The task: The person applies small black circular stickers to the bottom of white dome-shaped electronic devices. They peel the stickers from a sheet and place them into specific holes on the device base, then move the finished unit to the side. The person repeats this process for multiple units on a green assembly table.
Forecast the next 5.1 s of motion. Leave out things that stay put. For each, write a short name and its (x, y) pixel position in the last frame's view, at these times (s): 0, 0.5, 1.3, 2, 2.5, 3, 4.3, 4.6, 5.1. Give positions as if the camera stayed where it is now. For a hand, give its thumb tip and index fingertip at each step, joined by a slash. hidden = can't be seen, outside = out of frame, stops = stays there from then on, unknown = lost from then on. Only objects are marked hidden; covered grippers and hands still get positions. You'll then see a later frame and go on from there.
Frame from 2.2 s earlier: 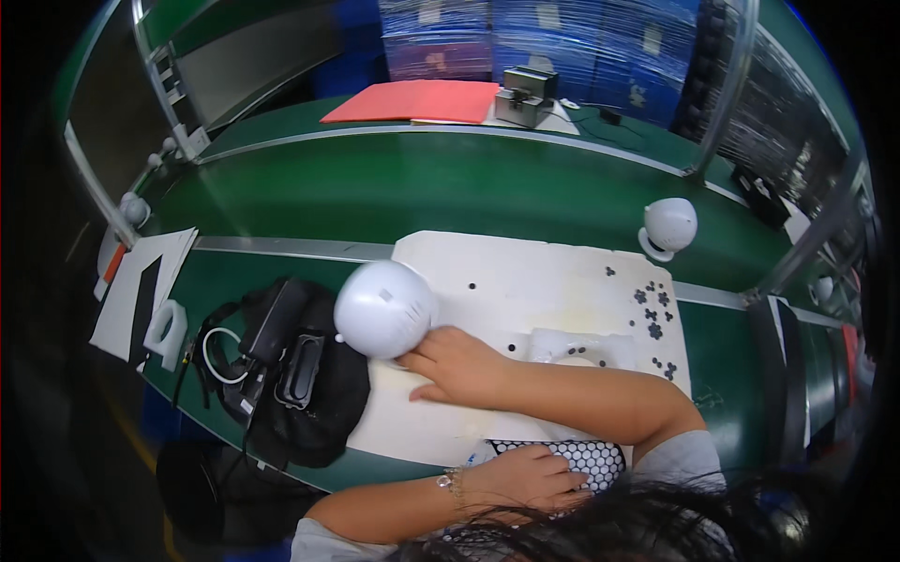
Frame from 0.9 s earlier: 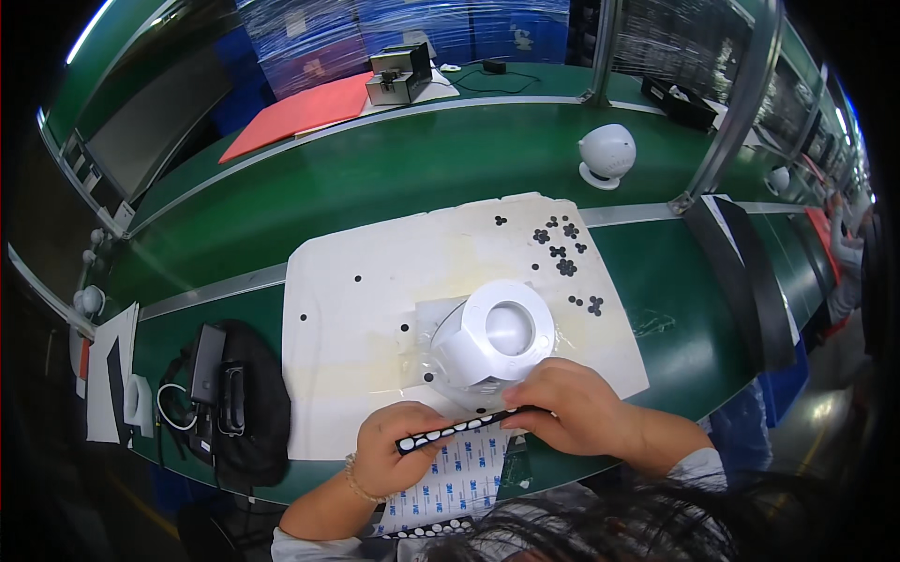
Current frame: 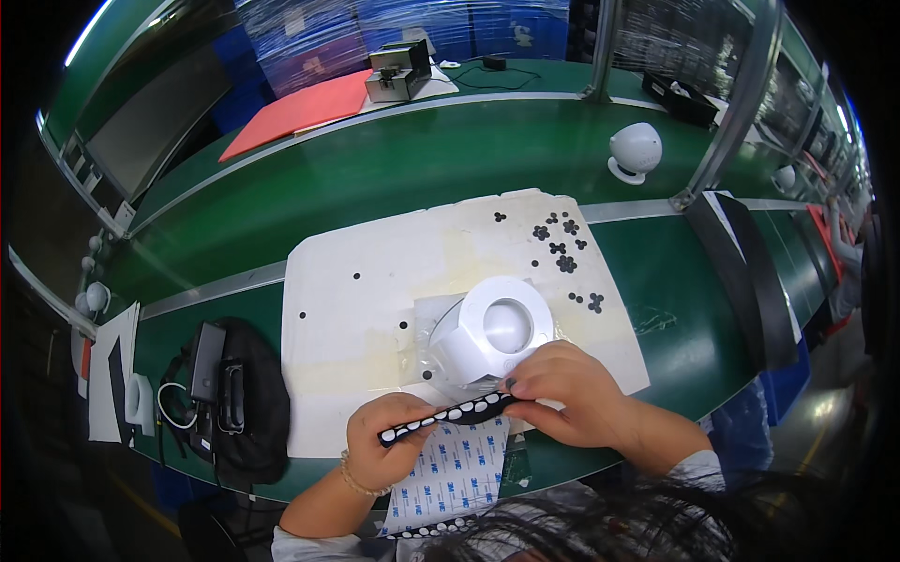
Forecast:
white dome-shaped device: (491, 332) (491, 332) (491, 332) (491, 334) (484, 332) (472, 337) (491, 335) stops
black dotted sticker sheet with white backing: (451, 440) (453, 435) (453, 437) (482, 432) (482, 432) (482, 432) (478, 432) (471, 443) (464, 449)
left hand: (429, 422)/(429, 410) (425, 421)/(424, 409) (426, 430)/(428, 413) (455, 441)/(466, 423) (459, 444)/(468, 424) (457, 437)/(471, 424) (452, 436)/(463, 419) (464, 440)/(458, 426) (462, 440)/(465, 428)
right hand: (522, 417)/(514, 402) (532, 408)/(553, 360) (558, 381)/(588, 346) (525, 295)/(526, 225) (508, 320)/(502, 267) (498, 330)/(478, 312) (525, 413)/(537, 381) (514, 423)/(518, 405) (488, 443)/(487, 425)

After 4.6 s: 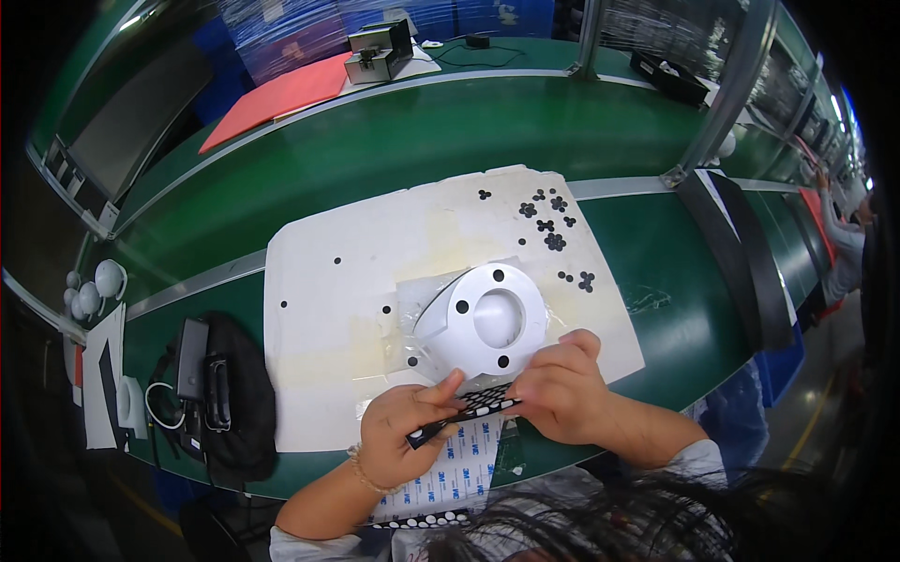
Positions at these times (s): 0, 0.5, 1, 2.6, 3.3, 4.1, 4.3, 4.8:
white dome-shaped device: (482, 322) (482, 322) (480, 321) (488, 318) (522, 125) (691, 132) stops
black dotted sticker sheet with white backing: (461, 433) (454, 440) (480, 421) (485, 412) (461, 406) (428, 395) (429, 389) (418, 388)
left hand: (455, 429)/(447, 416) (453, 429)/(454, 417) (456, 424)/(458, 413) (458, 419)/(464, 408) (447, 419)/(446, 399) (394, 355)/(395, 350) (391, 345)/(397, 346) (373, 335)/(378, 335)
right hand: (507, 410)/(509, 393) (479, 435)/(477, 416) (537, 333)/(534, 323) (551, 304)/(539, 289) (523, 182)/(521, 165) unknown

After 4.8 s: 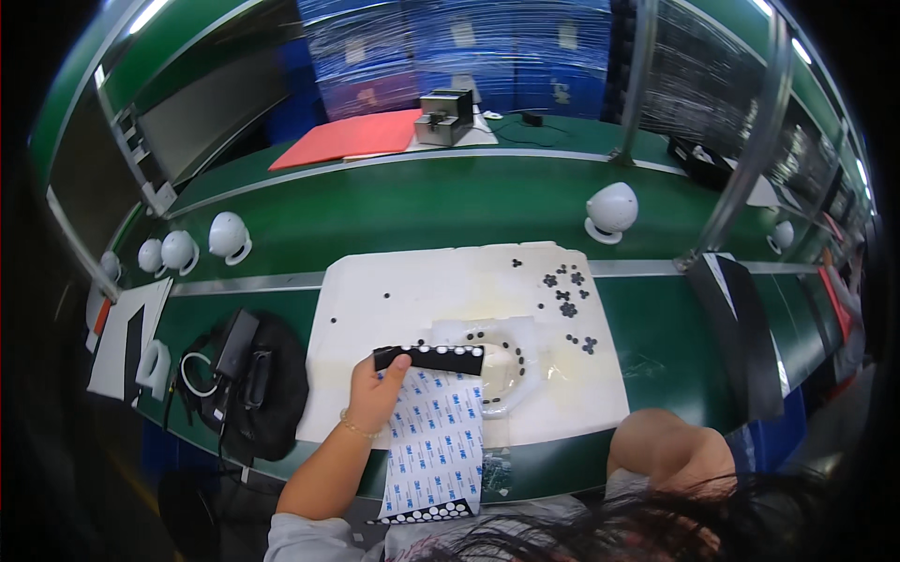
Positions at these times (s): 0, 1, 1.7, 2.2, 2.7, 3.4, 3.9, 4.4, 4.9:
left hand: (404, 357)/(407, 360) (382, 351)/(390, 353) (386, 352)/(393, 353) (385, 358)/(387, 353) (388, 356)/(393, 356) (398, 360)/(406, 363) (425, 389)/(423, 360) (421, 394)/(422, 381) (430, 414)/(439, 397)

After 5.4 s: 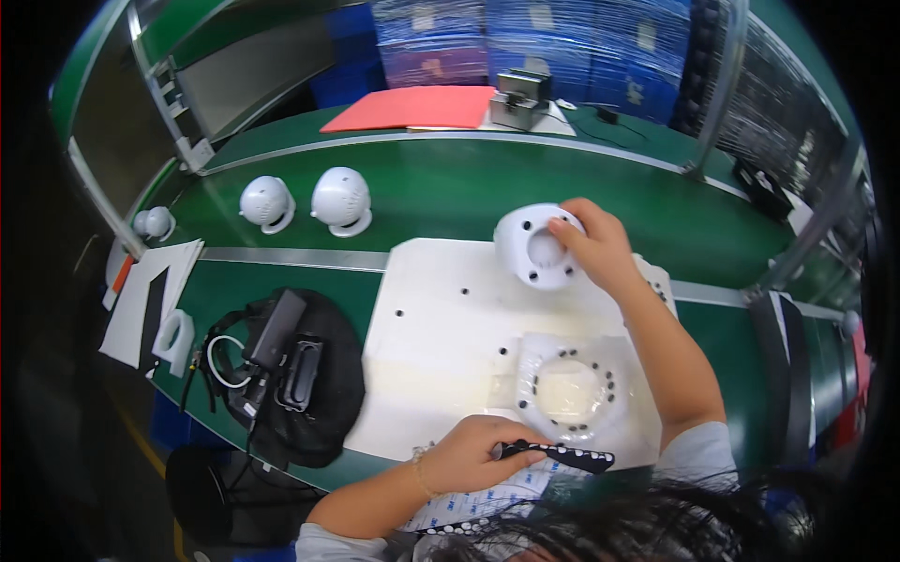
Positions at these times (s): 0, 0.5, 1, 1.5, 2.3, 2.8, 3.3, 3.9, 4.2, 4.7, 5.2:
white dome-shaped device: (537, 246) (663, 393) (630, 256) (762, 253) stops
white dome-shaped device: (342, 201) (342, 201) (342, 201) (342, 201) (578, 321) (603, 381) (602, 379) (602, 379) (602, 379) (605, 378) (604, 387)
black dotted sticker sheet with white backing: (534, 465) (531, 465) (534, 475) (559, 454) (541, 462) (529, 467) (535, 466) (535, 470) (536, 476) (565, 453) (562, 464)
left hand: (539, 459)/(546, 444) (525, 455)/(522, 444) (526, 476)/(546, 457) (528, 485)/(561, 470) (523, 470)/(550, 447) (515, 457)/(513, 448) (521, 456)/(514, 449) (531, 459)/(525, 454) (535, 464)/(532, 457) (541, 468)/(562, 448) (519, 483)/(544, 465)
right hand: (554, 224)/(556, 219) (626, 360)/(625, 329) (641, 235)/(632, 233) (534, 247)/(533, 238) (623, 277)/(616, 284) (625, 363)/(625, 346) (613, 457)/(617, 446) (593, 463)/(586, 453) (584, 482)/(579, 476) (645, 353)/(669, 284) (637, 366)/(655, 293)

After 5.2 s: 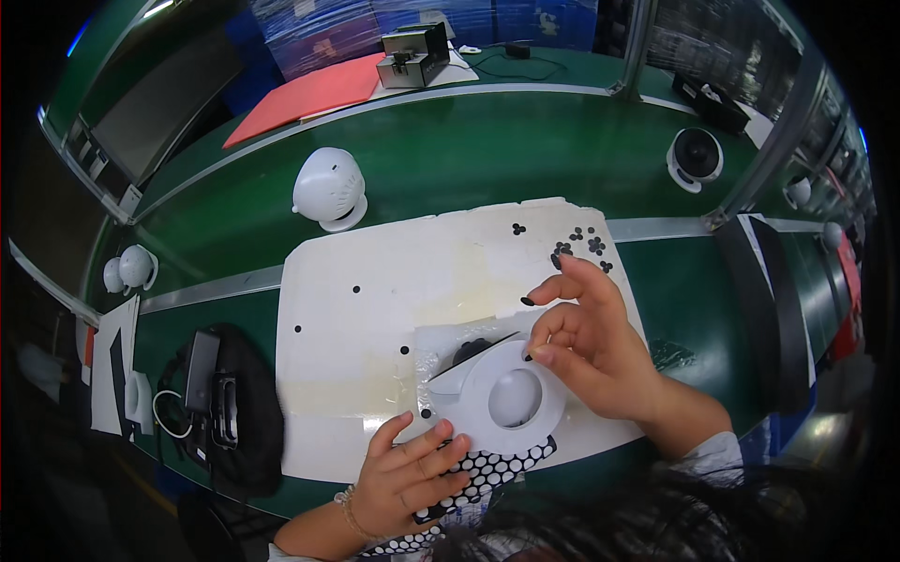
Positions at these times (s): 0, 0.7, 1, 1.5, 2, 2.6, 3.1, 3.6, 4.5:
white dome-shaped device: (498, 393) (484, 402) (478, 405) (490, 393) (489, 393) (495, 397) (493, 393) (502, 394) (506, 395)
black dotted sticker sheet with white backing: (488, 471) (487, 473) (488, 475) (478, 475) (476, 474) (467, 481) (460, 490) (486, 469) (488, 470)
left hand: (445, 494)/(461, 477) (449, 489)/(466, 473) (451, 486)/(466, 472) (454, 484)/(467, 468) (458, 482)/(466, 468) (466, 477)/(458, 474) (476, 480)/(466, 469) (471, 480)/(463, 469) (469, 477)/(461, 468)
right hand: (547, 356)/(551, 259) (501, 380)/(482, 322) (502, 385)/(479, 335) (535, 437)/(532, 427) (525, 437)/(521, 432) (516, 470)/(508, 458) (498, 486)/(493, 472) (566, 410)/(567, 402) (569, 411)/(568, 397)

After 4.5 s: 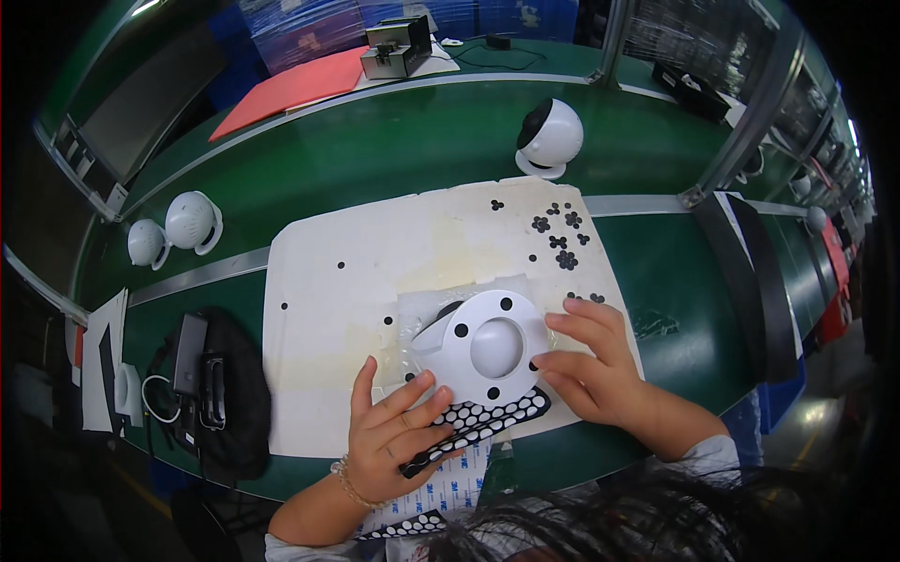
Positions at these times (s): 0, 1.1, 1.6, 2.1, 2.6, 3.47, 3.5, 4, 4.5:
white dome-shaped device: (481, 347) (590, 133) stops
white dome-shaped device: (550, 138) (596, 138) (579, 228) (445, 371) (445, 371) (454, 366) (460, 362) (449, 353) (440, 354)
black dotted sticker sheet with white backing: (471, 437) (474, 437) (469, 433) (454, 449) (428, 463) (464, 444) (468, 442) stops
left hand: (452, 446)/(443, 435) (446, 462)/(448, 434) (442, 462)/(450, 447) (443, 457)/(447, 438) (442, 457)/(443, 438) (446, 454)/(449, 439) (446, 455)/(452, 439) (426, 455)/(446, 444) (431, 456)/(448, 444)
right hand: (549, 374)/(546, 358) (567, 175)/(575, 164) (617, 199)/(613, 188) (481, 410)/(473, 378) (475, 468)/(458, 466) (525, 350)/(553, 273) (531, 325)/(566, 230) (513, 325)/(524, 234) (522, 336)/(506, 310)

